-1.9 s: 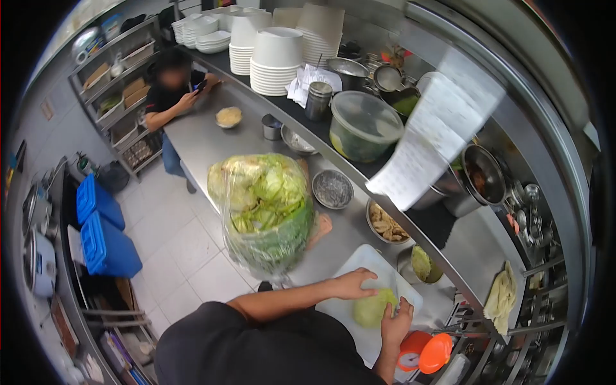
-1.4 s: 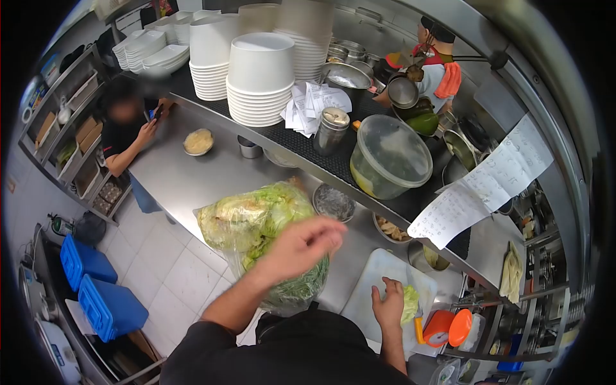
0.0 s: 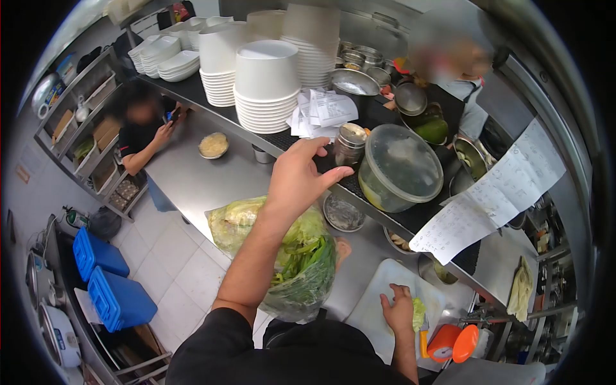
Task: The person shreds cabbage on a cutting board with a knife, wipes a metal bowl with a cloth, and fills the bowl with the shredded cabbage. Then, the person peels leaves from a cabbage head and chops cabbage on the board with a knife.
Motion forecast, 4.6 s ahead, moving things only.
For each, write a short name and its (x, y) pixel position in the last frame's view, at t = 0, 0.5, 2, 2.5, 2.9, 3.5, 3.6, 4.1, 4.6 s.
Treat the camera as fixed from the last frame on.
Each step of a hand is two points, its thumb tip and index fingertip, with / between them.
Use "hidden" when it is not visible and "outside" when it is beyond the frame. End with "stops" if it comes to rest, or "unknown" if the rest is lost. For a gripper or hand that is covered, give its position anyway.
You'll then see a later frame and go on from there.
white square dish: hidden hidden (140, 131) (366, 293) (381, 298) (375, 303) stops
perforated metal bowl: (398, 241) (398, 241) (387, 238) (385, 239) (400, 252) (391, 284) (392, 281) (387, 283) (395, 280)
pile of fried food pieces: (400, 242) (400, 242) (389, 239) (387, 241) (401, 249) (385, 292) (385, 293) (380, 296) (378, 298)
left hand: (341, 163)/(326, 148) (173, 85)/(172, 88) (121, 149)/(115, 141) (340, 317)/(341, 313) (365, 316)/(365, 313) (353, 288)/(350, 278) (354, 287)/(351, 277) (349, 290)/(351, 283) (352, 293)/(356, 288)
right hand: (383, 297)/(391, 286) (402, 256)/(406, 252) (412, 241)/(417, 240) (411, 243)/(414, 244) (422, 266)/(421, 266) (415, 300)/(416, 298) (416, 302)/(419, 296) (411, 305)/(414, 301) (419, 303)/(419, 304)

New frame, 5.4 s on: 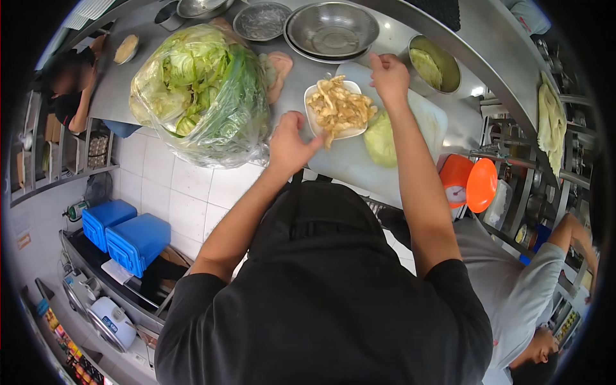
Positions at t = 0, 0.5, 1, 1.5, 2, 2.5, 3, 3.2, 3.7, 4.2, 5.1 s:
white square dish: (336, 111) (336, 111) (336, 111) (336, 111) (338, 112) (336, 113) (338, 114) (338, 114) (336, 115) (336, 115) (325, 137)
pile of fried food pieces: (339, 107) (338, 106) (333, 101) (340, 102) (339, 106) (340, 107) (343, 112) (342, 111) (336, 110) (341, 113) (325, 133)
left hand: (321, 134)/(303, 121) (318, 131)/(311, 124) (327, 119)/(316, 115) (328, 113)/(319, 109) (320, 91)/(307, 92) (341, 77)/(338, 77) (341, 93)/(338, 93) (338, 87)/(336, 82) (323, 86)/(319, 80) (323, 89)/(323, 83) (292, 71)/(301, 63)
right hand: (371, 59)/(373, 63) (368, 108)/(371, 104) (355, 109)/(361, 103) (353, 140)/(353, 134) (341, 132)/(334, 134) (351, 130)/(345, 130) (351, 132)/(345, 129) (350, 133)/(347, 133) (352, 121)/(359, 115) (350, 141)/(356, 138) (315, 153)/(314, 145)

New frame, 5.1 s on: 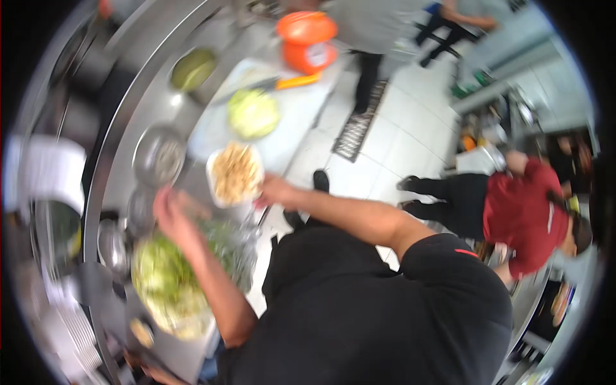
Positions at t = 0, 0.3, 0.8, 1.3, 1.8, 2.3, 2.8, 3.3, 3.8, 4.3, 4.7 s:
white square dish: (235, 174) (326, 186) (468, 275) (500, 310) (499, 289) (496, 289) hidden hidden hidden hidden hidden
pile of fried food pieces: (235, 173) (322, 183) (466, 272) (500, 310) (499, 289) (496, 289) hidden hidden hidden hidden hidden
knife with yellow-orange handle: (269, 86) (269, 86) (269, 86) (269, 86) (269, 86) (269, 86) (269, 86) (260, 91) (259, 97) (262, 96) (260, 92)
left hand: (170, 194)/(167, 186) (217, 172)/(215, 164) (381, 193)/(376, 186) (395, 228)/(389, 224) (320, 253)/(305, 249) (301, 266)/(290, 269) (285, 258)/(270, 258) (262, 98)/(235, 96) (256, 96)/(247, 95) (260, 97)/(236, 92) (254, 97)/(244, 96)
right hand: (254, 185)/(250, 185) (332, 203)/(321, 196) (438, 278)/(435, 270) (474, 306)/(472, 302) (482, 288)/(482, 283) (407, 231)/(407, 229) (370, 148)/(362, 134) (297, 86)/(283, 68) (292, 85)/(276, 72) (291, 89)/(293, 83) (290, 87)/(292, 81)

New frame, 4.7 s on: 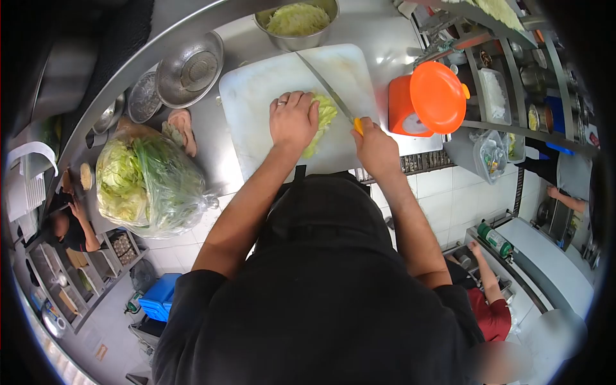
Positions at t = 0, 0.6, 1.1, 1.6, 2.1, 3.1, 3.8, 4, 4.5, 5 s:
knife with yellow-orange handle: (334, 95) (326, 91) (322, 88) (330, 100) (327, 97) (324, 104) (317, 100) (323, 98) (312, 100) (324, 121)
left hand: (316, 105)/(310, 93) (313, 108)/(314, 99) (311, 107)/(313, 99) (314, 110)/(315, 102) (319, 114)/(315, 104) (318, 113)/(316, 105) (314, 113)/(313, 103) stops
right hand: (355, 133)/(365, 127) (351, 126)/(361, 120) (346, 127)/(356, 121) (350, 141)/(362, 136) (347, 136)/(359, 130) (345, 144)/(356, 139) (334, 142)/(345, 139) (341, 140)/(353, 136) (330, 143)/(341, 139) (346, 167)/(357, 164)

